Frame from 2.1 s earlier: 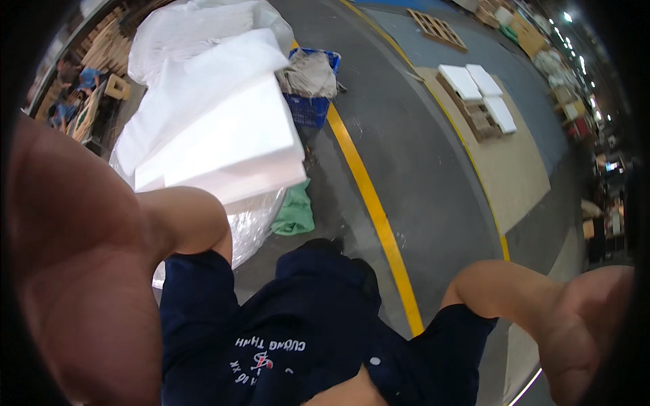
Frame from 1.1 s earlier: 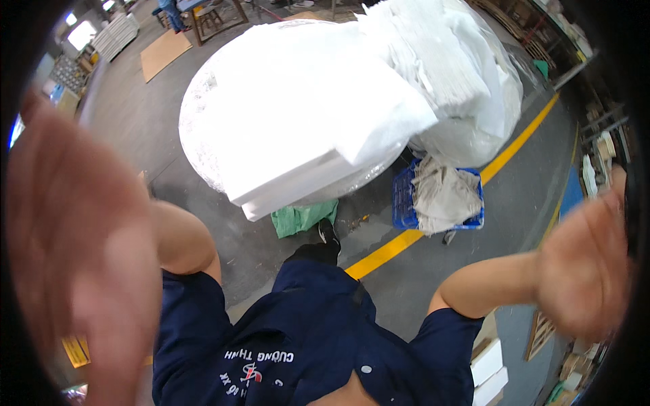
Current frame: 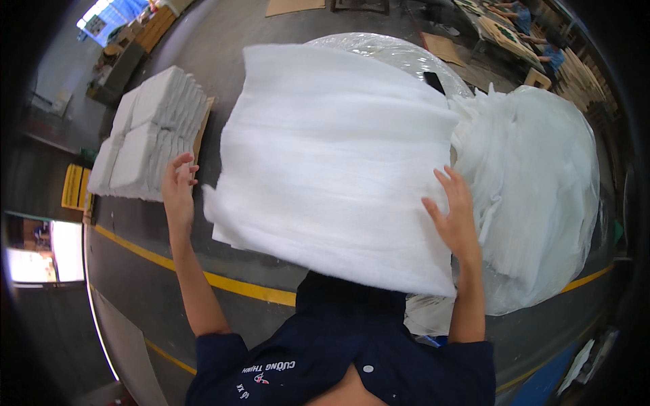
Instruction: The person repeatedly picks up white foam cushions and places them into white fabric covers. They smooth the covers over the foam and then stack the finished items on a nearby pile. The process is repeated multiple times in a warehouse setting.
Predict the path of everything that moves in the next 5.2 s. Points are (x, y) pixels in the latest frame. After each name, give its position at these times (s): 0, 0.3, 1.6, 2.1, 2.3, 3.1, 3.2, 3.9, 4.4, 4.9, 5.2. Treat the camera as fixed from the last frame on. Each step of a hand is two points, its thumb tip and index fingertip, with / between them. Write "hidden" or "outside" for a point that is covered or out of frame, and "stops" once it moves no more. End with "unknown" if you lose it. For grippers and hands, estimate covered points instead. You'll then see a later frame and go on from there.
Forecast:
white fiber batting sheet: (335, 167) (328, 185) (340, 191) (341, 175) (341, 175) (336, 174) (342, 173) (333, 169) (330, 188) (330, 197) (327, 203)
left hand: (191, 165)/(191, 154) (233, 246)/(230, 237) (263, 134)/(273, 122) (261, 78)/(265, 87) (263, 93)/(264, 104) (266, 89)/(269, 78) (275, 88)/(279, 77) (222, 194)/(218, 197) (221, 237)/(220, 235) (220, 252)/(221, 249) (199, 249)/(204, 244)
right hand: (425, 199)/(436, 172) (418, 221)/(438, 189) (434, 144)/(436, 136) (435, 94)/(445, 105) (429, 105)/(440, 115) (417, 96)/(426, 91) (418, 98)/(424, 100) (455, 236)/(455, 235) (443, 277)/(440, 270) (430, 291)/(429, 280) (446, 297)/(446, 283)

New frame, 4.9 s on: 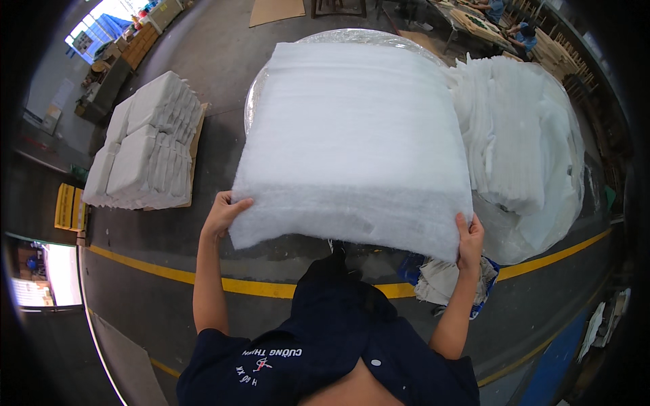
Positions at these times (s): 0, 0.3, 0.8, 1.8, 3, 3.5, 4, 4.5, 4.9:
white fiber batting sheet: (355, 147) (355, 150) (353, 133) (353, 126) (352, 131) (354, 126) (349, 121) stops
white foam cushion: (349, 59) (349, 59) (349, 59) (349, 59) (349, 59) (354, 111) (350, 105) stops
left hand: (254, 200)/(253, 201) (235, 192)/(238, 191) (264, 195)/(262, 194) (345, 94)/(348, 76) (292, 53)/(276, 59) (296, 53)/(288, 58) (314, 74)/(294, 87) (311, 67)/(292, 83) (308, 67)/(297, 91)
right hand: (461, 212)/(457, 207) (478, 210)/(473, 202) (448, 202)/(451, 197) (370, 103)/(378, 86) (421, 70)/(430, 69) (417, 71)/(420, 72) (398, 71)/(415, 86) (403, 67)/(416, 84) (402, 69)/(415, 87)

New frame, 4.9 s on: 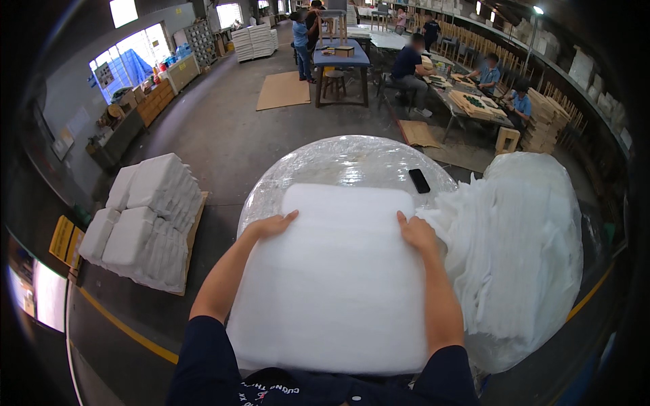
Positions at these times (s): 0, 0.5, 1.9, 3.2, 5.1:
white fiber batting sheet: (337, 272) (341, 271) (341, 284) (348, 286) (327, 275)
white foam cushion: (337, 272) (340, 270) (340, 284) (347, 284) (341, 272)
left hand: (298, 211)/(288, 230) (308, 195)/(282, 190) (289, 224)/(283, 228) (320, 198)/(309, 182) (419, 386)/(421, 382)
right hand: (398, 213)/(410, 227) (390, 197)/(413, 196) (419, 230)/(426, 238) (372, 201)/(386, 182) (443, 360)/(446, 361)

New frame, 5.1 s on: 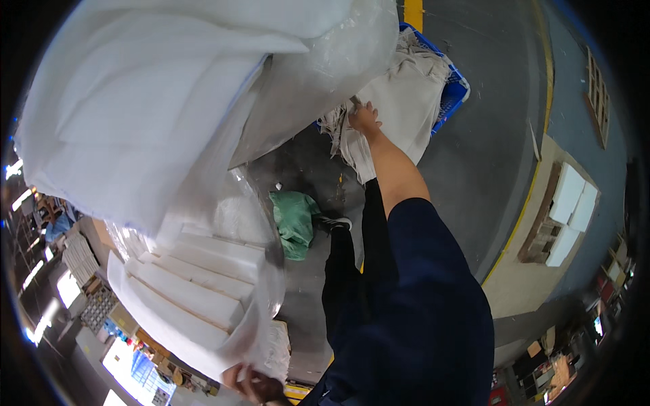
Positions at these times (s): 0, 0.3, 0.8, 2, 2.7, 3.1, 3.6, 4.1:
off-white fabric cushion cover: (396, 112) (393, 123) (446, 220) (326, 386) (389, 300) (378, 272) (373, 281) (378, 306)
left hand: (255, 363)/(254, 356) (330, 327)/(333, 321) (443, 298)/(432, 288) outside (351, 396)/(322, 390) (399, 297)/(396, 291) (437, 286)/(430, 288) (389, 312)/(405, 292)
right hand: (350, 114)/(356, 103) (431, 105)/(435, 104) (473, 273)/(467, 237) unknown

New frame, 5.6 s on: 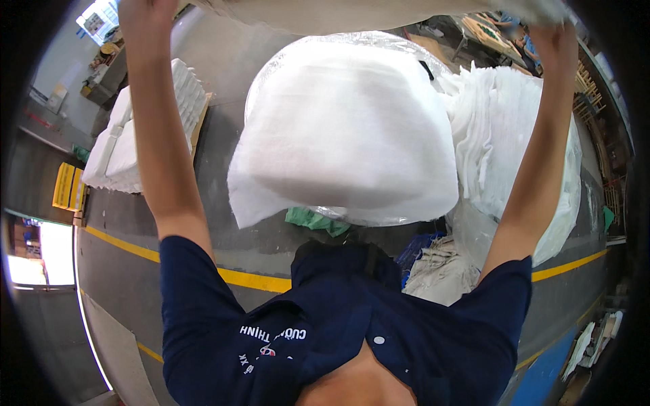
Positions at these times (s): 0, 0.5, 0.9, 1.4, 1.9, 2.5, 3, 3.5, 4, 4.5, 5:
off-white fabric cushion cover: (366, 12) (338, 133) (344, 139) (341, 137) (343, 145) (337, 164) (339, 154) (343, 154) (340, 148) stops

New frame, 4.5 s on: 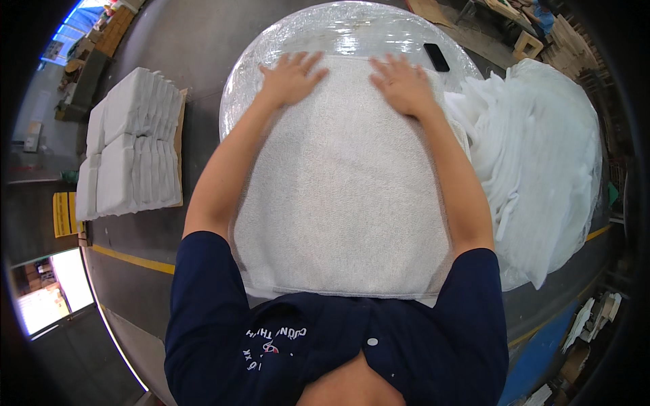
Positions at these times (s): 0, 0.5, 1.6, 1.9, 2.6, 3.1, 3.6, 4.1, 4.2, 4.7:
off-white fabric cushion cover: (343, 178) (345, 176) (350, 172) (352, 186) (344, 194) (359, 193) (366, 182) (341, 183) (350, 183) (347, 175)
left hand: (328, 73)/(315, 54) (294, 58)/(291, 71) (274, 74)/(268, 83) (242, 151)/(236, 147) (227, 248)/(239, 243) (232, 251)/(242, 245) (214, 253)/(219, 236) (233, 268)/(221, 242) (231, 250)/(215, 222) (255, 153)/(245, 150)
right hand: (375, 76)/(381, 59) (385, 60)/(396, 71) (434, 68)/(431, 69) (462, 164)/(458, 164) (491, 240)/(483, 231) (457, 261)/(453, 255) (483, 264)/(480, 252) (473, 247)/(481, 230) (453, 242)/(473, 224) (437, 185)/(462, 159)

